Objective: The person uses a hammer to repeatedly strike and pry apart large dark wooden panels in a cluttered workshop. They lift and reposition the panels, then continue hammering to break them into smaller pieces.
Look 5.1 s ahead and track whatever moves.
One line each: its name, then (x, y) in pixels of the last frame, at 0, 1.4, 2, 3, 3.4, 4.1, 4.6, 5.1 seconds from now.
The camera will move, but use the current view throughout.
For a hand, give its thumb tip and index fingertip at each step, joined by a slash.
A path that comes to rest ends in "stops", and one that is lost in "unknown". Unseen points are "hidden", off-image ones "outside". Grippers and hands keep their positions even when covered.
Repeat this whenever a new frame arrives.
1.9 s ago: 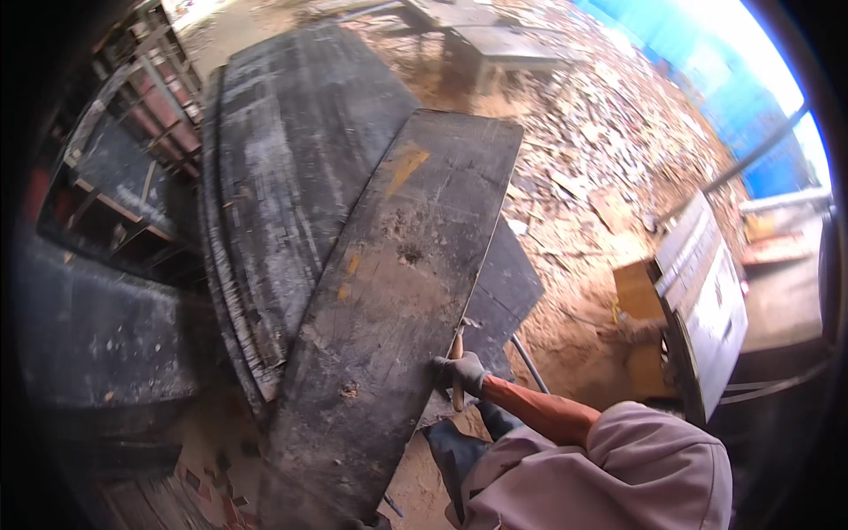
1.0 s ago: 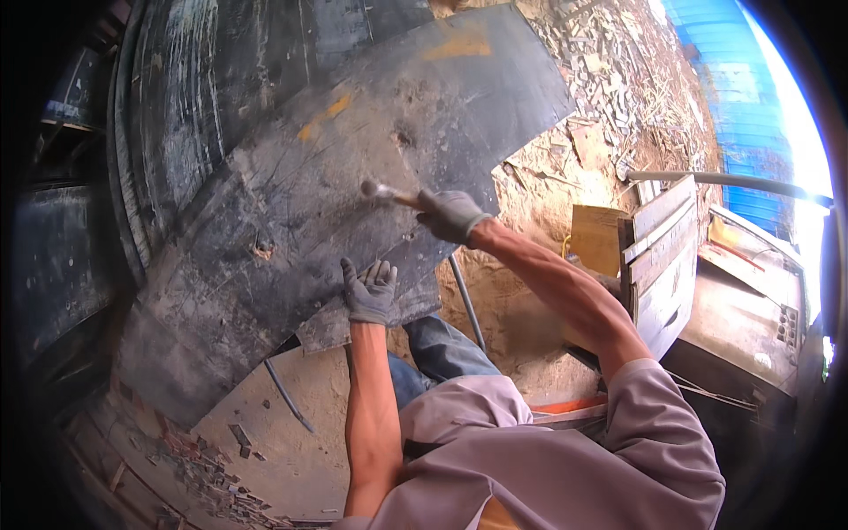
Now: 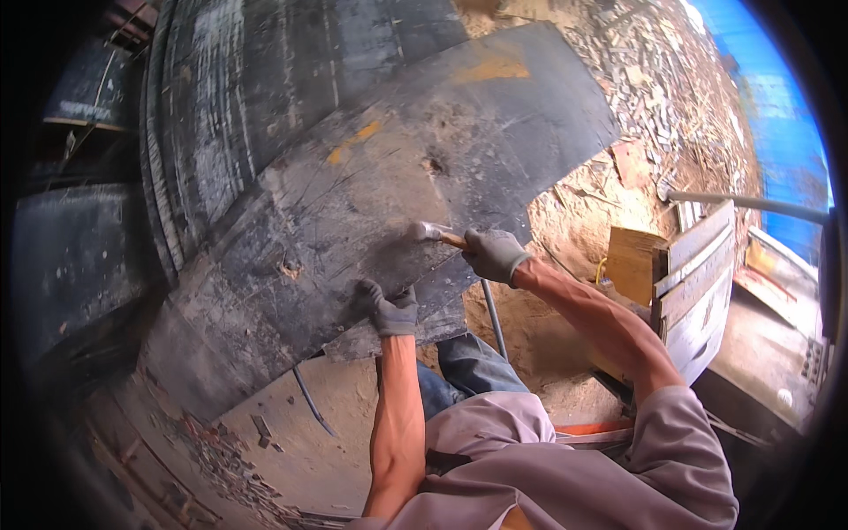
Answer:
dark plywood panel with yellow marks: (364, 225) (353, 230) (362, 227) (377, 232) (370, 233) (372, 234) (375, 246) (376, 256)
claw hammer with wooden handle: (448, 238) (463, 244) (447, 250) (476, 255) (479, 286) (473, 281) (506, 303) (583, 298)
left hand: (367, 278)/(378, 267) (366, 283)/(371, 274) (370, 278)/(379, 267) (375, 288)/(388, 277) (370, 290)/(381, 284) (375, 286)/(386, 275) (371, 304)/(380, 292) (335, 328)/(356, 320)
right hand: (467, 248)/(472, 242) (481, 258)/(486, 254) (466, 260)/(472, 249) (492, 276)/(497, 254) (493, 309)/(506, 300) (484, 294)/(496, 284) (512, 326)/(526, 319) (565, 305)/(562, 309)

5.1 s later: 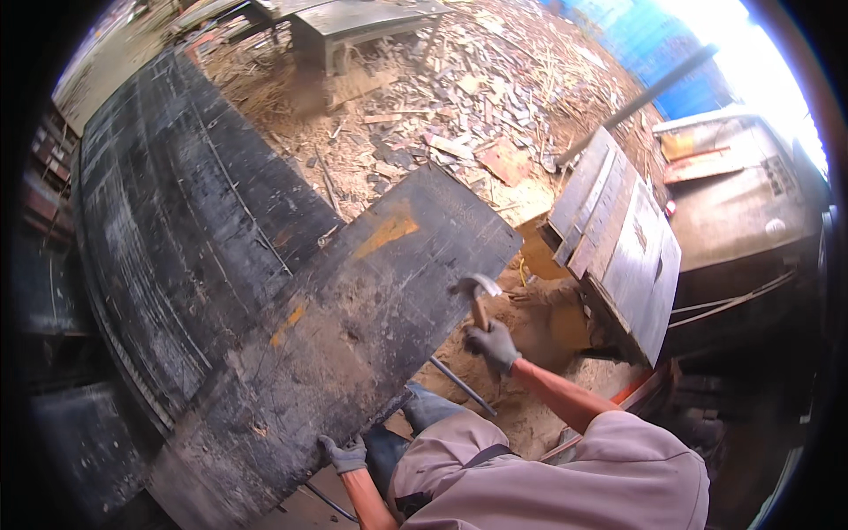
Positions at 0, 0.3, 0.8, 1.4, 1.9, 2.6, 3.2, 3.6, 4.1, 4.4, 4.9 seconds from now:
dark plywood panel with yellow marks: (318, 364) (314, 384) (316, 370) (350, 340) (360, 343) (363, 336) (362, 328) (357, 336) stops
claw hammer with wooden handle: (480, 313) (504, 267) (517, 285) (466, 192) (460, 235) (481, 182) (477, 204) (464, 207) (473, 233) (482, 225) (490, 194)
left hand: (314, 431)/(329, 418) (304, 442)/(319, 430) (308, 356)/(283, 351) (299, 286)/(272, 284) (301, 287)/(273, 284) (298, 287)/(270, 282) (300, 285)/(273, 280) (295, 291)/(269, 285) stops
right hand: (466, 327)/(468, 331) (492, 278)/(496, 286) (505, 298)/(509, 301) (460, 193)/(465, 207) (452, 239)/(461, 242) (477, 190)/(476, 202) (470, 211)/(471, 222) (470, 218)/(476, 217) (477, 244)/(486, 241) (480, 229)/(472, 240) (481, 203)/(480, 218)

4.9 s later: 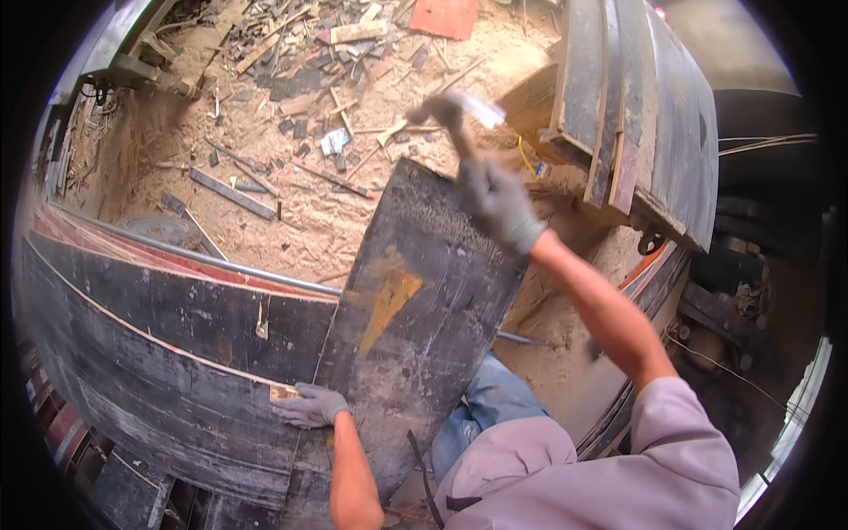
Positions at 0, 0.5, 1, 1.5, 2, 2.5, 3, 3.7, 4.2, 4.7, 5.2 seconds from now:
dark plywood panel with yellow marks: (384, 382) (381, 382) (382, 383) (378, 394) (381, 389) (380, 391) (381, 391) (410, 394) (401, 390) (407, 387) (405, 383)
claw hammer with wooden handle: (464, 146) (449, 209) (444, 203) (445, 216) (432, 227) (426, 200) (441, 213) (566, 262) (530, 222) (536, 256) (563, 269)
left hand: (296, 386)/(271, 401) (295, 388)/(270, 401) (294, 385)/(270, 399) (292, 391)/(269, 404) (293, 392)/(270, 402) (292, 391)/(268, 401) (295, 389)/(269, 400) (382, 153)/(401, 169) (371, 171)/(384, 175) (383, 189)/(392, 186) (404, 191)/(413, 189)
right hand: (457, 177)/(464, 192) (447, 225)/(450, 239) (437, 219)/(441, 227) (433, 229)/(441, 231) (434, 245)/(444, 236) (427, 228)/(435, 215) (430, 227)/(441, 222) (556, 276)/(564, 271) (540, 242)/(546, 231) (530, 262)/(538, 259) (558, 274)/(571, 270)

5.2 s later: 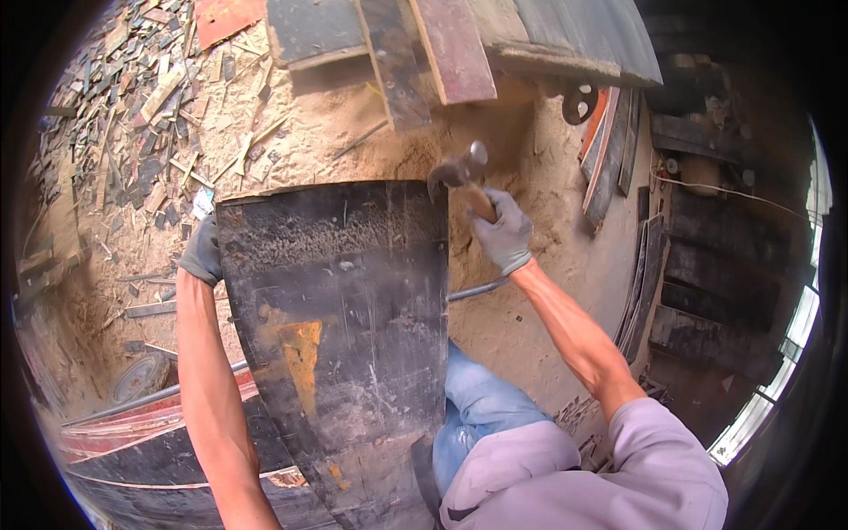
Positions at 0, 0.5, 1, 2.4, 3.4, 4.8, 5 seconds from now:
dark plywood panel with yellow marks: (367, 427) (366, 426) (370, 428) (372, 432) (459, 463) outside outside
claw hammer with wooden handle: (476, 199) (487, 214) (494, 225) (487, 218) (575, 236) (522, 359) (541, 341)
left hand: (244, 239)/(252, 228) (229, 218)/(246, 214) (229, 220)/(245, 217) (193, 188)/(176, 189) (500, 404)/(486, 400) (448, 467)/(431, 463) (452, 458)/(432, 451)
right hand: (473, 209)/(486, 195) (478, 232)/(479, 241) (482, 247)/(477, 218) (465, 228)/(464, 231) (566, 250)/(548, 258) (513, 364)/(521, 362) (526, 358)/(535, 356)

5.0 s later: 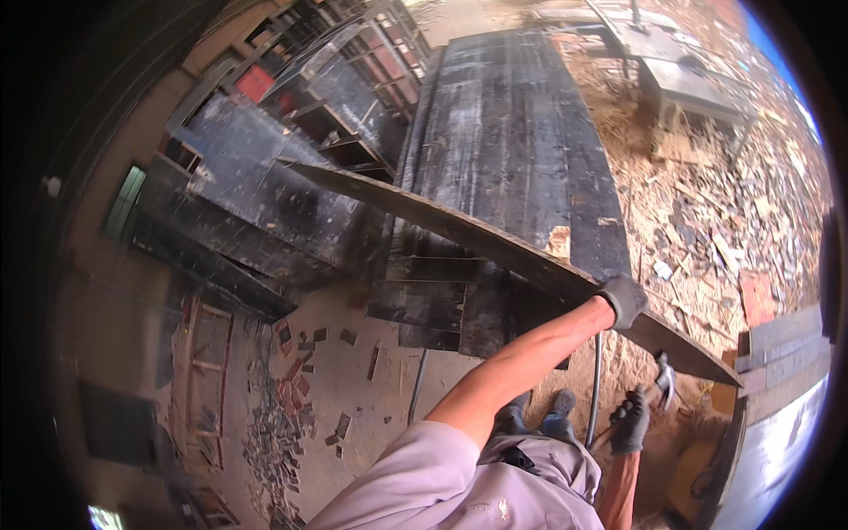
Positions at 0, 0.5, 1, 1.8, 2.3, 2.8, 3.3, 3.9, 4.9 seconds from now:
dark plywood panel with yellow marks: (510, 254) (493, 250) (556, 242) (533, 182) (511, 176) (501, 170) (482, 176) (507, 161) (458, 175)
claw hammer with wooden handle: (649, 395) (667, 365) (689, 325) (612, 295) (555, 191) (556, 173) (557, 172) (553, 181) (588, 142)
left hand: (630, 313)/(630, 308) (631, 303)/(631, 297) (538, 263)/(532, 247) (569, 185)/(556, 164) (509, 176)/(498, 170) (505, 166)/(500, 165) (516, 157)/(506, 155) (499, 167)/(489, 162) (503, 149)/(491, 140)
right hand: (640, 386)/(632, 397) (675, 342)/(665, 334) (684, 311)/(679, 313) (594, 298)/(605, 305) (557, 205)/(559, 205) (554, 184)/(558, 188) (558, 181)/(561, 183) (559, 199)/(564, 192) (580, 166)/(580, 164)

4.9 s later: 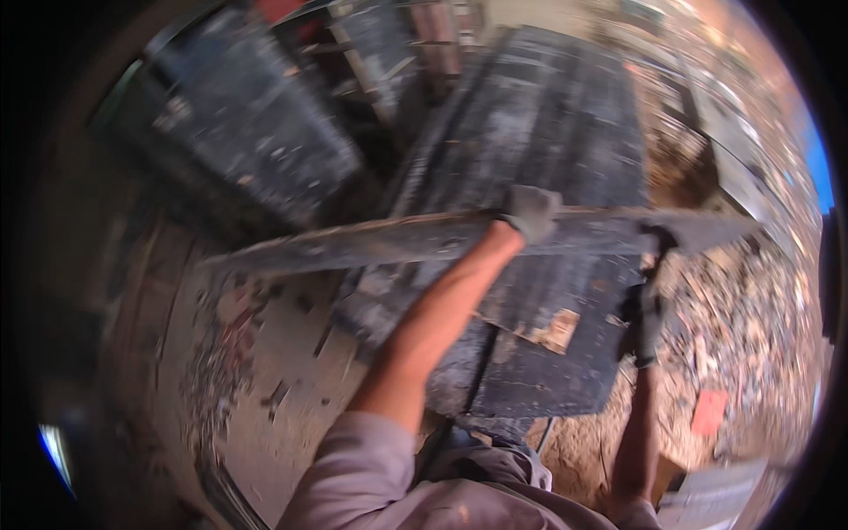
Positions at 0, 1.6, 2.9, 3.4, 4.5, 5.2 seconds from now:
dark plywood panel with yellow marks: (484, 233) (364, 243) (334, 290) (322, 312) (282, 347) (290, 362)
claw hammer with wooden handle: (652, 269) (264, 272) (290, 349) (304, 355) (282, 368) (267, 403)
left hand: (552, 225)/(542, 206) (239, 267)/(225, 261) (251, 363)/(236, 364) (254, 377)/(240, 380) (232, 392)/(238, 392) (253, 436)/(254, 426)
right hand: (631, 294)/(630, 286) (258, 279)/(270, 278) (287, 361)/(295, 361) (301, 369)/(310, 358) (278, 375)/(286, 380) (260, 409)/(275, 405)

